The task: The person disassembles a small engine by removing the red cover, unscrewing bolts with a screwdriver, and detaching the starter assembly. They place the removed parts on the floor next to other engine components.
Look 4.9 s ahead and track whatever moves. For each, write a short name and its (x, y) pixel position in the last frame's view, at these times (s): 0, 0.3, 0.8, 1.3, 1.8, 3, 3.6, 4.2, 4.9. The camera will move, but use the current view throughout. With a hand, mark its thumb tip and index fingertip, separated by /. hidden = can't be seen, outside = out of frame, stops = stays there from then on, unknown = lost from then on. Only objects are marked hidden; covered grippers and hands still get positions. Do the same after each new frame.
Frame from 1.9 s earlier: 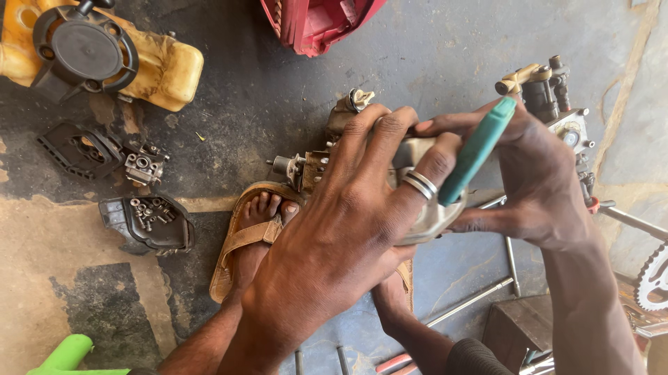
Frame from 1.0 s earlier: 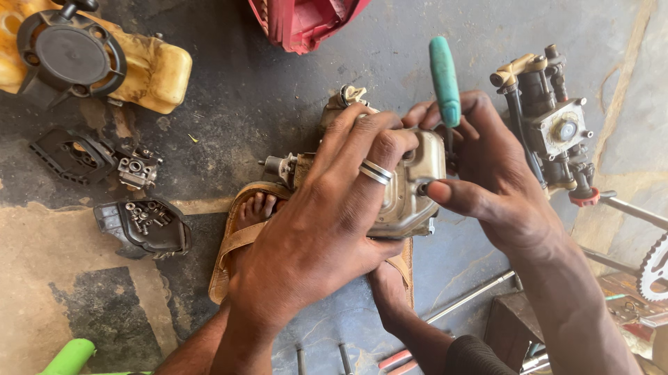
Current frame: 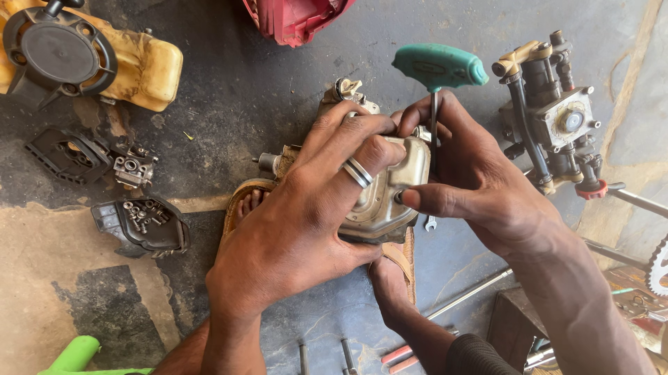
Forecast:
teal T-handle hex key: (436, 72) (439, 73) (431, 106) (417, 146) (451, 127) (407, 113) (420, 102) (432, 111) (432, 112)
metal muffler with heat shield: (384, 190) (385, 194) (373, 205) (370, 215) (376, 208) (367, 188) (360, 187) (361, 184) (358, 177)
left hand: (398, 253)/(409, 153) (395, 253)/(411, 164) (388, 277)/(389, 164) (366, 286)/(375, 171) (381, 319)/(380, 172) (329, 260)/(346, 150) (324, 249)/(342, 155) (323, 248)/(344, 148) (316, 240)/(342, 141)
right hand: (414, 204)/(405, 129) (412, 211)/(404, 131) (418, 192)/(401, 152) (422, 247)/(393, 133) (435, 233)/(418, 120) (428, 213)/(402, 132) (419, 217)/(400, 143) (427, 206)/(411, 143) (445, 190)/(427, 144)

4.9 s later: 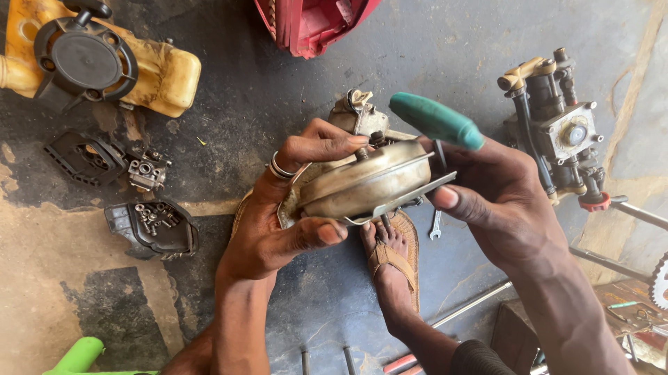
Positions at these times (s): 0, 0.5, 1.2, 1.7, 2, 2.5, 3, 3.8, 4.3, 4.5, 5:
teal T-handle hex key: (436, 123) (470, 114) (434, 128) (470, 107) (431, 124) (425, 122) (426, 128) (467, 112) (470, 113) (485, 115) (481, 119)
metal muffler with heat shield: (365, 183) (366, 185) (367, 181) (372, 180) (378, 187) (383, 189) (379, 189) (383, 182) (405, 207) (413, 204) (410, 195)
left hand: (328, 241)/(352, 149) (331, 245)/(354, 150) (340, 238)/(355, 149) (358, 241)/(360, 153) (338, 240)/(365, 155) (337, 227)/(368, 157) (334, 224)/(369, 150) (332, 213)/(360, 129) (349, 269)/(399, 172) (342, 263)/(398, 170) (355, 224)/(386, 150)
right hand: (449, 197)/(431, 153) (479, 189)/(453, 143) (429, 203)/(423, 152) (439, 194)/(439, 151) (440, 214)/(419, 142) (445, 218)/(412, 139) (438, 215)/(426, 146) (437, 208)/(441, 162) (460, 254)/(442, 143) (467, 254)/(452, 143) (461, 246)/(454, 156)

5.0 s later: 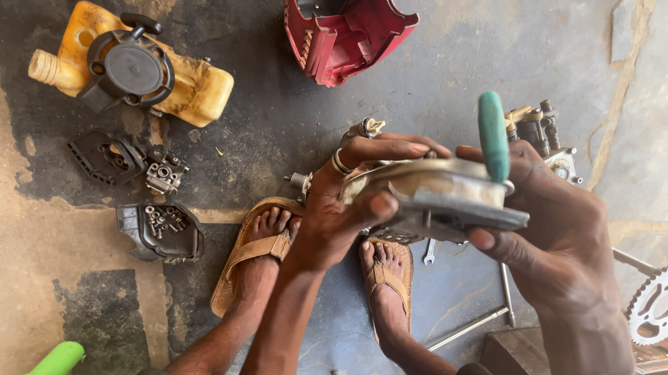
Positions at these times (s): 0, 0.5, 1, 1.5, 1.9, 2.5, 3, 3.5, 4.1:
teal T-handle hex key: (494, 138) (492, 151) (510, 195) outside (595, 329) (519, 230) (478, 241) (483, 235) (472, 191)
metal muffler with heat shield: (433, 196) (429, 205) (440, 245) outside hidden outside (36, 212) (34, 214) (23, 234)
small engine block: (367, 132) (367, 132) (367, 132) (367, 132) (367, 132) (367, 132) (367, 132) (367, 132) (354, 205)
left hand: (392, 212)/(415, 157) (416, 255)/(423, 176) (423, 309)/(443, 232) unknown
right hand: (476, 242)/(467, 170) (464, 247)/(462, 181) (478, 274)/(481, 206) outside/(602, 335) outside/(503, 314) (495, 272)/(498, 243) (470, 242)/(470, 234) (471, 229)/(457, 230) (449, 199)/(457, 195)

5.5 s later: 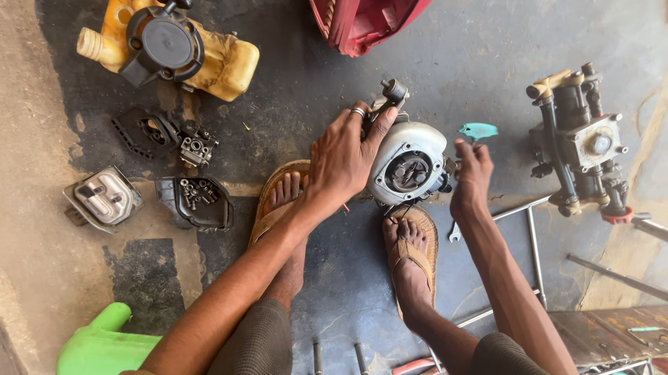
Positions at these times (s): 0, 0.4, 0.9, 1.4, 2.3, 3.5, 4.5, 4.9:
teal T-handle hex key: (477, 132) (563, 171) (547, 223) (458, 171) (455, 165) (378, 165) (431, 190) (431, 183)
small engine block: (405, 156) (405, 161) (388, 160) (385, 153) (379, 154) (387, 156) (390, 151) (396, 156)
left hand: (392, 118)/(371, 125) (386, 121)/(379, 110) (366, 173)/(361, 122) (363, 179)/(361, 122) (361, 179)/(359, 122) (339, 189)/(352, 130) (357, 187)/(351, 123) (377, 206)/(351, 142)
right hand: (459, 144)/(461, 151) (591, 185)/(529, 178) (576, 236)/(539, 233) (459, 156)/(451, 186) (456, 149)/(453, 175) (389, 168)/(391, 193) (435, 148)/(447, 149) (410, 156)/(426, 159)

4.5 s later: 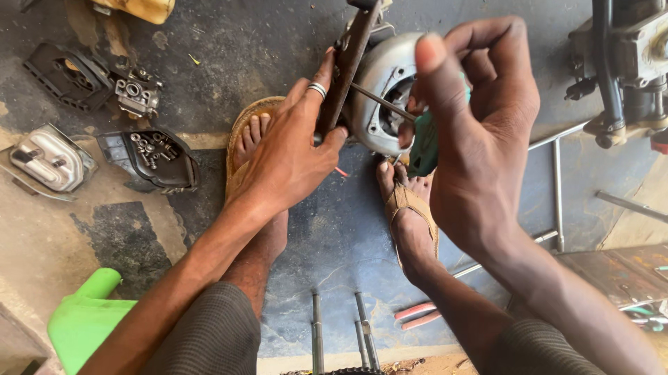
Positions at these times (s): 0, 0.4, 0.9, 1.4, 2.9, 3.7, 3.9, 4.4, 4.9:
teal T-handle hex key: (426, 135) (426, 125) (433, 144) (368, 122) (508, 104) (467, 106) (466, 112) (463, 95) (477, 114)
small engine block: (384, 81) (390, 90) (399, 91) (396, 84) (404, 107) (397, 88) (390, 84) (365, 79) (358, 86)
left hand: (337, 134)/(321, 45) (365, 155)/(327, 72) (372, 148)/(332, 86) (364, 141)/(345, 91) (366, 142)/(329, 73) (331, 87)/(324, 58) (321, 65)/(316, 37) (284, 50)/(286, 48) (273, 52)/(281, 39)
right hand: (430, 71)/(449, 71) (394, 86)/(419, 90) (407, 113)/(430, 134) (389, 149)/(390, 140) (486, 93)/(480, 90) (468, 88)/(445, 82) (465, 86)/(445, 85) (457, 89)/(438, 86) (445, 112)/(454, 107)

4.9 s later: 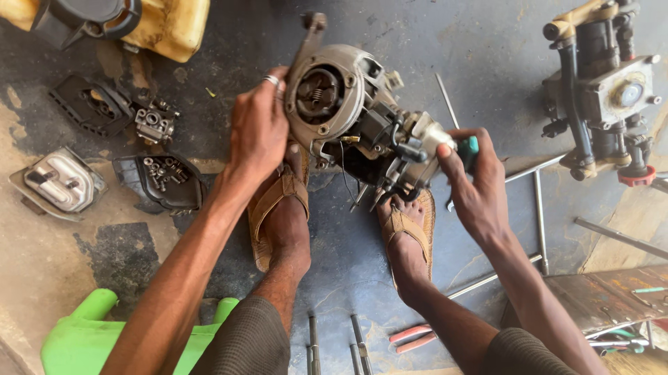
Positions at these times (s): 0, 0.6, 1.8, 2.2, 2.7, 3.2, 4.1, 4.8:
teal T-handle hex key: (469, 149) (473, 141) (546, 192) (534, 196) (479, 218) (506, 222) (494, 233) (488, 225)
small engine block: (360, 120) (347, 104) (336, 89) (333, 93) (334, 89) (332, 83) stops
left hand: (281, 85)/(288, 73) (317, 108)/(282, 45) (406, 176)/(398, 91) (410, 175)/(404, 99) (393, 181)/(408, 112) (411, 159)/(451, 144) (455, 203)/(478, 190) (449, 180)/(449, 180)
right hand: (440, 147)/(447, 140) (464, 138)/(457, 139) (535, 173)/(548, 174) (522, 158)/(529, 178) (458, 203)/(480, 202) (499, 278)/(456, 214) (496, 242)/(491, 232) (488, 264)/(556, 203)

